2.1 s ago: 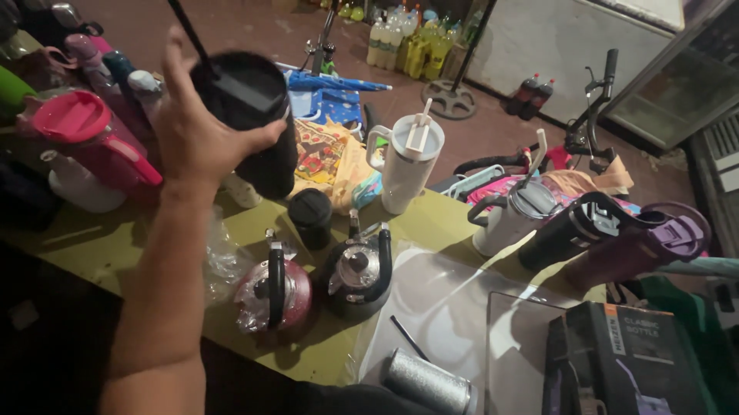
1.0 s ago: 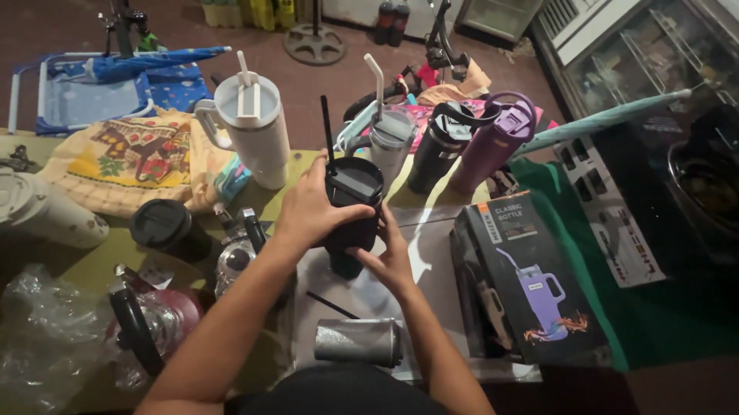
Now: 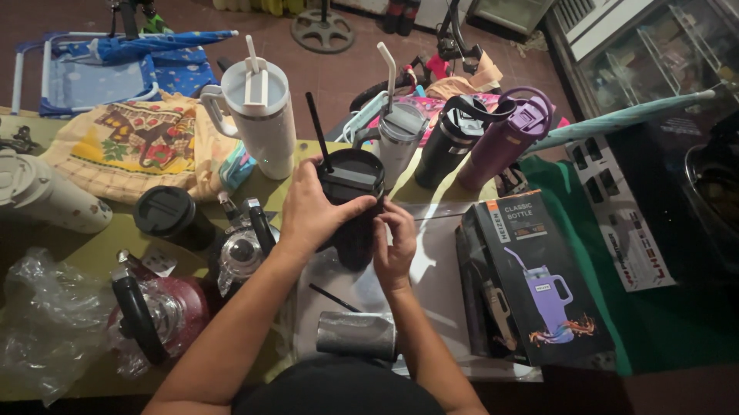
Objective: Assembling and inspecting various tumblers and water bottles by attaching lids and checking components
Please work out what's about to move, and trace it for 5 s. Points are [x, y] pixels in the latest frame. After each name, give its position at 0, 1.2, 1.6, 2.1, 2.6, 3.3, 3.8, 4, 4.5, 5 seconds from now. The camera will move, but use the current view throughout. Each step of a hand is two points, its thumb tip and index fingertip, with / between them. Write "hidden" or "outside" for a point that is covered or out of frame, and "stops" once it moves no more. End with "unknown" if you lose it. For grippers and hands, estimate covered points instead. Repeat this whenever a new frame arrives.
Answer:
large black tumbler with handle: [352, 210] [366, 232] [366, 231] [367, 231] [368, 231] [365, 227] [363, 233] [361, 233] stops
black straw: [318, 129] [351, 173] [354, 185] [353, 192] [353, 195] [355, 193] [360, 195] [360, 196] hidden hidden
left hand: [373, 200]/[319, 156] [358, 177]/[359, 169] [356, 189]/[360, 183] [357, 196]/[354, 192] [360, 206]/[355, 192] [352, 253]/[341, 179] [299, 187]/[269, 136] [249, 131]/[199, 81] [285, 135]/[244, 67] [276, 145]/[246, 85]
right hand: [377, 218]/[380, 217] [335, 261]/[404, 217] [337, 262]/[404, 216] [335, 261]/[403, 216] [335, 264]/[403, 217] [361, 267]/[397, 189] [367, 269]/[402, 182] [366, 271]/[396, 175] [363, 271]/[370, 183] [363, 269]/[368, 187]

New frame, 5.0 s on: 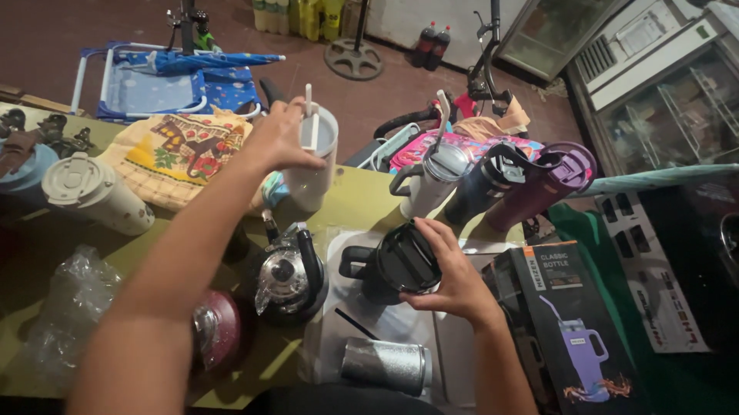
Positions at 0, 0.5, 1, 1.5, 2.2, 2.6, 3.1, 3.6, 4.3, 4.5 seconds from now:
large black tumbler with handle: [400, 265] [400, 264] [384, 195] [376, 189] [363, 191] [371, 192] [374, 200] [365, 195] stops
large white tumbler with handle and straw: [309, 156] [293, 179] stops
left hand: [325, 170]/[305, 112] [309, 197]/[284, 134] [309, 194]/[282, 123] stops
right hand: [403, 302]/[417, 222] [399, 299]/[421, 211] [380, 223]/[422, 139] [365, 208]/[407, 142] [342, 197]/[385, 141] [346, 196]/[393, 149] [362, 205]/[385, 148] [395, 210]/[349, 156] [363, 202]/[347, 142] [361, 196]/[349, 134]

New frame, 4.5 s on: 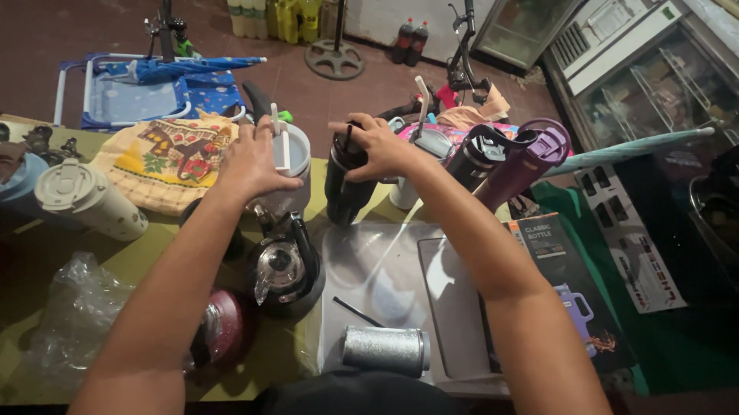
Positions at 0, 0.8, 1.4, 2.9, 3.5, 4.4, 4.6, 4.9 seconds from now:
large black tumbler with handle: [350, 180] [358, 182] [360, 185] [369, 193] stops
black straw: [348, 137] hidden hidden hidden [363, 173] stops
black kettle with steel lid: [286, 271] [286, 271] [286, 271] [286, 271] [285, 271] [293, 325] stops
left hand: [301, 186]/[266, 119] [298, 187]/[267, 117] [311, 178]/[269, 106] [258, 220]/[228, 152] [222, 269]/[190, 236] [292, 192]/[271, 120] [296, 188]/[275, 123] [300, 192]/[278, 121]
right hand: [348, 182]/[332, 123] [353, 186]/[346, 127] [344, 188]/[352, 126] [346, 218]/[359, 175] [305, 278]/[291, 285] [334, 358]/[317, 344] [350, 356]/[335, 339] [364, 352]/[352, 336]

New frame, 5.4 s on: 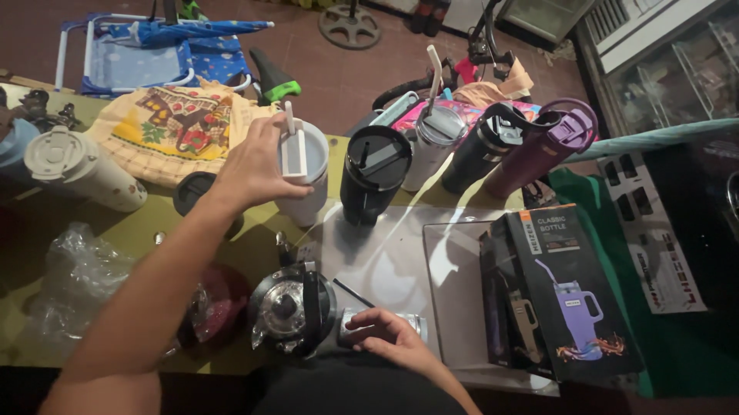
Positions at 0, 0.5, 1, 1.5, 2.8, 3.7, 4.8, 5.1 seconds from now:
small black travel cup: [212, 209] [212, 209] [211, 210] [209, 205] [423, 277] [396, 279] [380, 266] [380, 268]
black travel cup lid: [196, 191] [196, 191] [207, 192] [199, 185] [441, 233] [445, 287] [435, 282] [435, 285]
left hand: [309, 195]/[290, 122] [307, 203]/[291, 110] [225, 221]/[215, 173] [208, 212]/[205, 172] [390, 333]/[373, 213] [395, 270]/[405, 251] [382, 255]/[404, 242] [385, 257]/[408, 244]
right hand: [365, 340]/[355, 323] [367, 334]/[357, 317] [391, 319]/[382, 302] [400, 313]/[389, 299] [402, 316]/[394, 273] [432, 295]/[440, 244] [399, 305]/[428, 236] [395, 317]/[430, 234]

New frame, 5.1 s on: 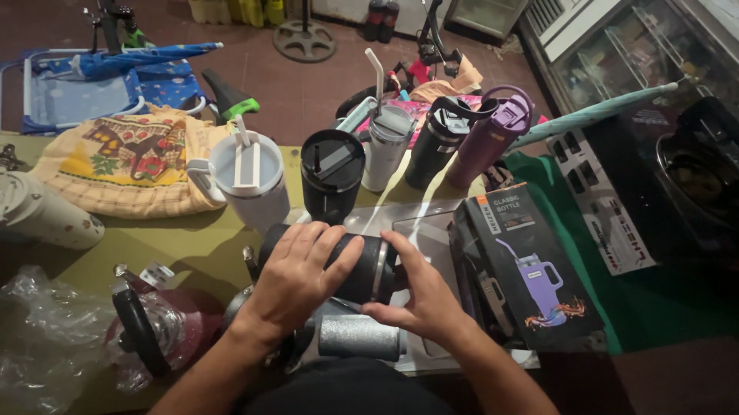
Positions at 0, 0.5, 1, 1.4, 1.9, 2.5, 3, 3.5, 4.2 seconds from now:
small black travel cup: [335, 263] [339, 275] [324, 269] [272, 245] [273, 269] [331, 271] [333, 276] [346, 276] [342, 266]
black travel cup lid: [391, 272] [383, 280] [432, 285] [437, 290] [429, 290] [397, 273] [378, 283] [397, 283] [401, 269]
left hand: [343, 253]/[364, 237] [347, 288]/[355, 240] [331, 283]/[320, 227] [287, 286]/[289, 219] [224, 251]/[302, 231] [344, 294]/[334, 239] [349, 303]/[348, 247] [366, 291]/[368, 254] [315, 265]/[326, 241]
right hand: [363, 311]/[387, 226] [394, 279]/[367, 294] [410, 310]/[449, 299] [407, 328]/[469, 289] [405, 326]/[460, 280] [384, 319]/[407, 241] [374, 314]/[374, 266] [364, 330]/[388, 235] [394, 316]/[404, 218]

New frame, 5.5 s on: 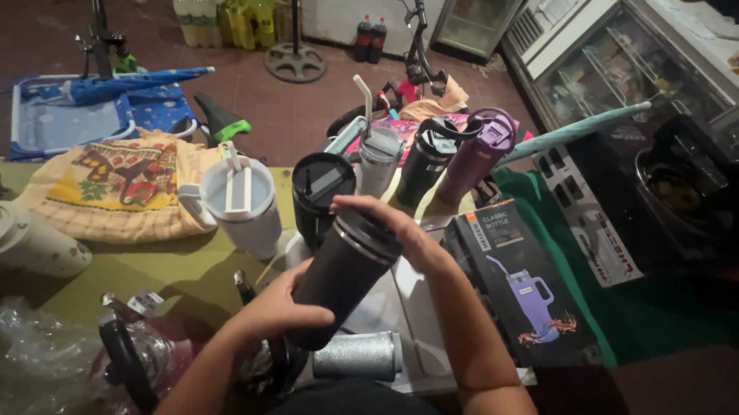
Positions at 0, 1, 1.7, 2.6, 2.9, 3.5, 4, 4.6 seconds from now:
small black travel cup: [338, 280] [339, 268] [318, 258] [310, 270] [306, 264] [317, 282] [320, 273] [322, 314]
black travel cup lid: [369, 231] [362, 231] [375, 253] [369, 273] [362, 265] [360, 284] [354, 266] [346, 293]
left hand: [335, 317]/[336, 268] [341, 321]/[320, 255] [300, 282]/[301, 228] [277, 259]/[300, 248] [275, 263]/[294, 242] [303, 317]/[306, 244] [319, 300]/[295, 249] [301, 365]/[328, 287]
right hand: [403, 232]/[338, 199] [357, 233]/[340, 215] [367, 305]/[369, 220] [362, 309]/[368, 256] [364, 293]/[361, 246] [361, 333]/[351, 245] [345, 298]/[352, 225] [385, 358]/[348, 233]

